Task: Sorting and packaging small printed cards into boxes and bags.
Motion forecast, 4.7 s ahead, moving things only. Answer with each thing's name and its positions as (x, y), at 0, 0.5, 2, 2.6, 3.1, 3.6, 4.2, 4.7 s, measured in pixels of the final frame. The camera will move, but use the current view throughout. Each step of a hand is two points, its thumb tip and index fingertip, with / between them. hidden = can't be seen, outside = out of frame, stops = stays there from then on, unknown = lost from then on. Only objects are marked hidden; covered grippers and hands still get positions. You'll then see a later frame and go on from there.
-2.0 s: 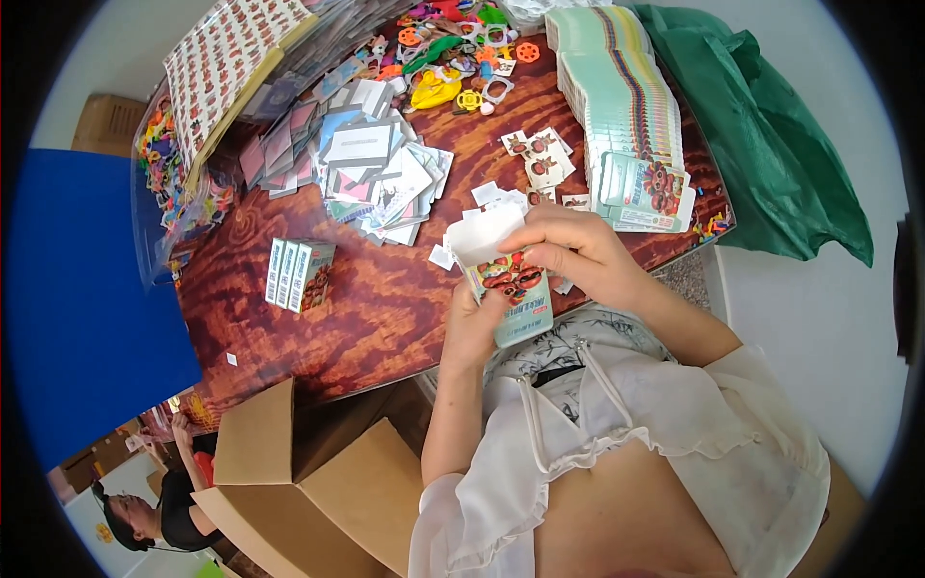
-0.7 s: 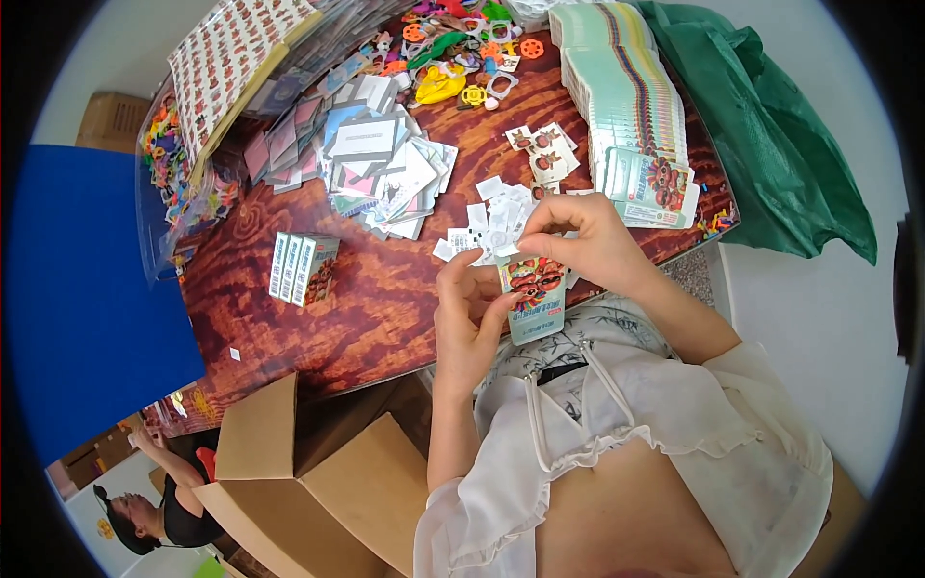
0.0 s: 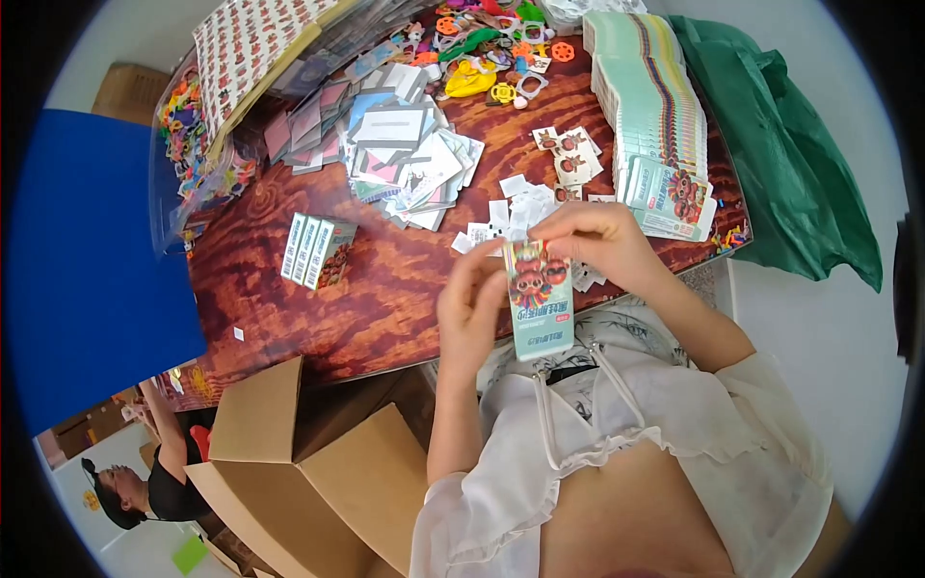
mint green printed carton: (539, 298) (412, 271) (412, 270) (423, 263) (445, 283) (453, 276) (460, 260) (468, 241)
purple cartoon character card: hidden hidden (403, 113) (403, 133) (472, 236) (491, 245) (475, 240) (473, 228)
small white plastic toy: (530, 85) (530, 85) (530, 85) (530, 85) (530, 85) (530, 85) (530, 85) (523, 106)
left hand: (501, 278)/(488, 238) (456, 281)/(394, 247) (449, 290)/(392, 256) (450, 287)/(396, 255) (463, 302)/(420, 258) (477, 293)/(434, 247) (486, 274)/(437, 232) (491, 269)/(445, 224)
right hand: (552, 248)/(538, 234) (432, 161)/(434, 153) (411, 91)/(414, 82) (415, 105)/(429, 104) (468, 203)/(471, 198) (488, 216)/(484, 212) (481, 218)/(453, 193) (527, 114)/(528, 107)

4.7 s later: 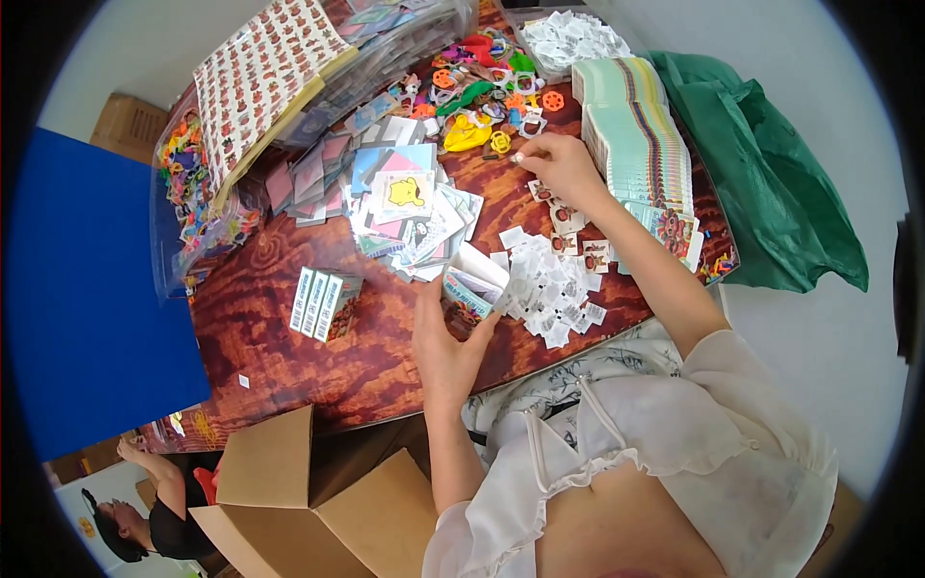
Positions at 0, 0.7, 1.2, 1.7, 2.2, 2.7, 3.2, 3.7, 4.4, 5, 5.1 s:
mint green printed carton: (471, 290) (481, 293) (477, 298) (462, 290) (463, 285) (482, 272) (488, 287) (480, 286) (474, 281) (485, 305) (485, 295)
yellow balloon: (467, 134) (467, 134) (467, 134) (467, 134) (467, 134) (467, 134) (467, 134) (467, 134) (505, 147) (487, 266) (487, 279)
left hand: (494, 316)/(448, 275) (500, 307)/(454, 265) (499, 316)/(460, 273) (442, 310)/(433, 287) (451, 317)/(438, 275) (488, 301)/(455, 250) (503, 308)/(462, 267) (502, 307)/(459, 269) (500, 311)/(450, 274) (509, 317)/(463, 279) (506, 314)/(462, 276)
right hand: (521, 163)/(522, 156) (489, 270)/(490, 265) (497, 281)/(478, 269) (466, 303)/(440, 268) (481, 272)/(462, 263) (510, 276)/(515, 257) (511, 261)/(505, 244) (493, 221)/(483, 213) (507, 122)/(495, 123) (500, 269)/(501, 261) (504, 281)/(502, 274)

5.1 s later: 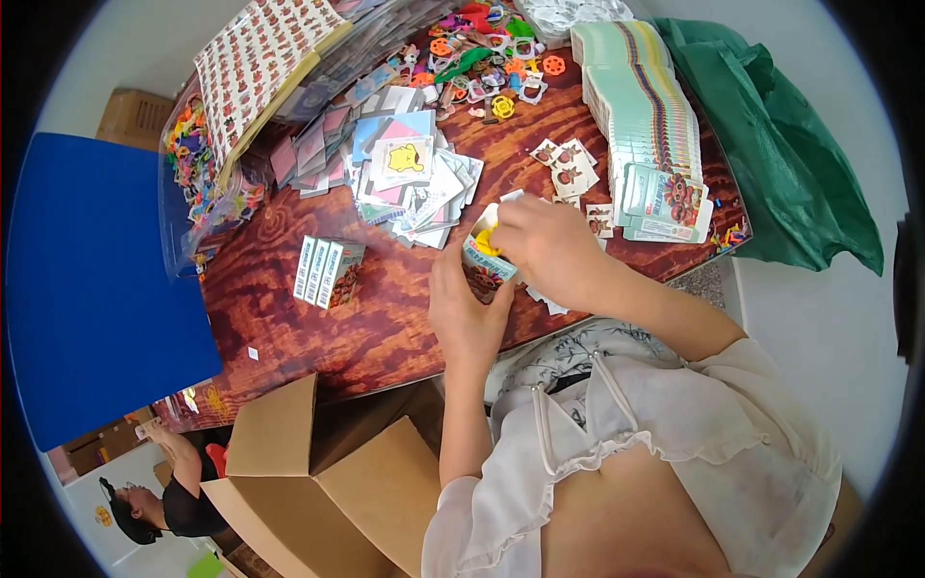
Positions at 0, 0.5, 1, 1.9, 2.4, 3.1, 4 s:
mint green printed carton: (487, 260) (477, 255) (481, 255) (455, 269) (448, 263) (463, 262) (469, 272)
yellow balloon: (487, 243) (480, 248) (481, 246) (454, 268) (446, 265) (462, 262) hidden
left hand: (509, 280)/(463, 241) (495, 278)/(452, 238) (501, 277)/(451, 238) (482, 288)/(425, 259) (478, 285)/(420, 258) (487, 286)/(435, 253) (496, 284)/(443, 249)
right hand: (504, 245)/(502, 238) (498, 269)/(478, 237) (520, 258)/(496, 233) (523, 206)/(515, 201) (497, 220)/(496, 212) (550, 156)/(545, 140) (481, 253)/(466, 239)

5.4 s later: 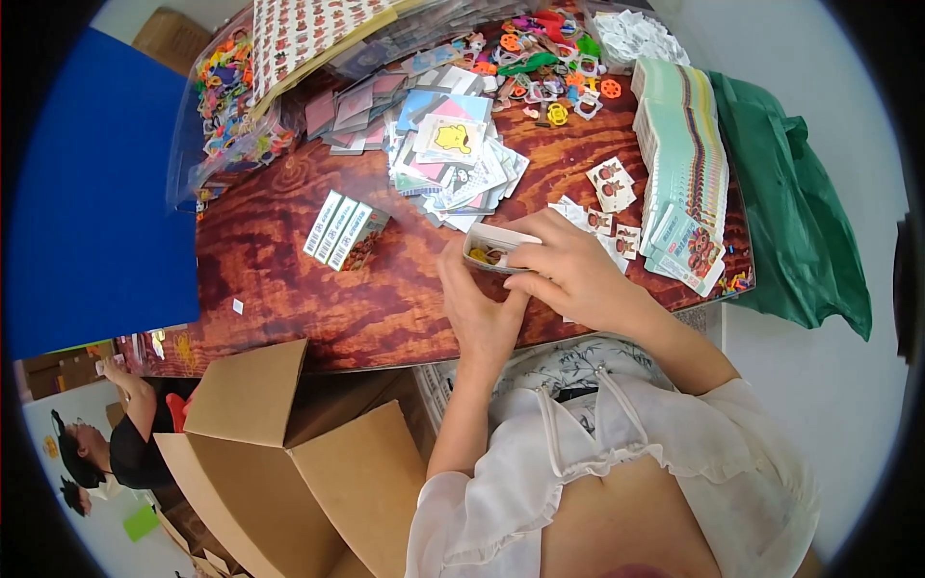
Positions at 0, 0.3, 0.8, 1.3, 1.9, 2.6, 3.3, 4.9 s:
mint green printed carton: (494, 251) (525, 245) (544, 260) (540, 275) (544, 282) (460, 253) (330, 206) (327, 195)
mint green printed carton: (687, 247) (687, 247) (687, 247) (687, 247) (687, 247) (687, 247) (687, 247) (534, 284)
left hand: (520, 276)/(471, 237) (527, 276)/(479, 230) (532, 286)/(508, 240) (523, 293)/(489, 245) (524, 296)/(506, 247) (453, 283)/(430, 249) (363, 244)/(308, 188) (564, 333)/(556, 272)
right hand: (518, 284)/(514, 264) (541, 237)/(544, 202) (556, 237)/(545, 223) (540, 253)/(544, 246) (559, 264)/(550, 252) (515, 256)/(495, 228) (637, 246)/(630, 236) (566, 282)/(569, 268)

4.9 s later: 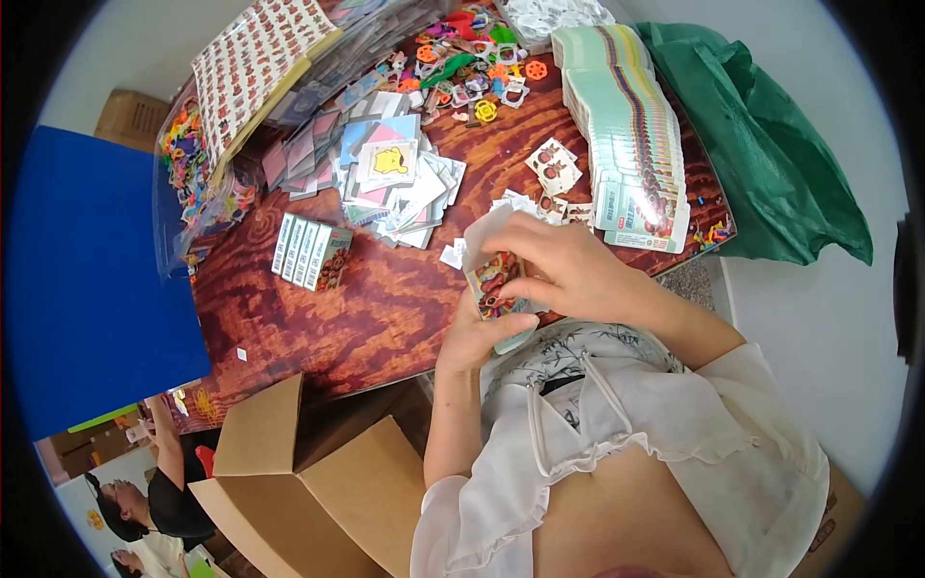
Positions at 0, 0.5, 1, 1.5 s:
mint green printed carton: (499, 282) (505, 287) (511, 281) (517, 292)
left hand: (529, 325)/(516, 266) (500, 297)/(516, 264) (492, 284)/(475, 253) (498, 291)/(464, 254)
right hand: (511, 276)/(513, 262) (515, 267)/(508, 258) (517, 255)/(522, 238) (519, 260)/(516, 248)

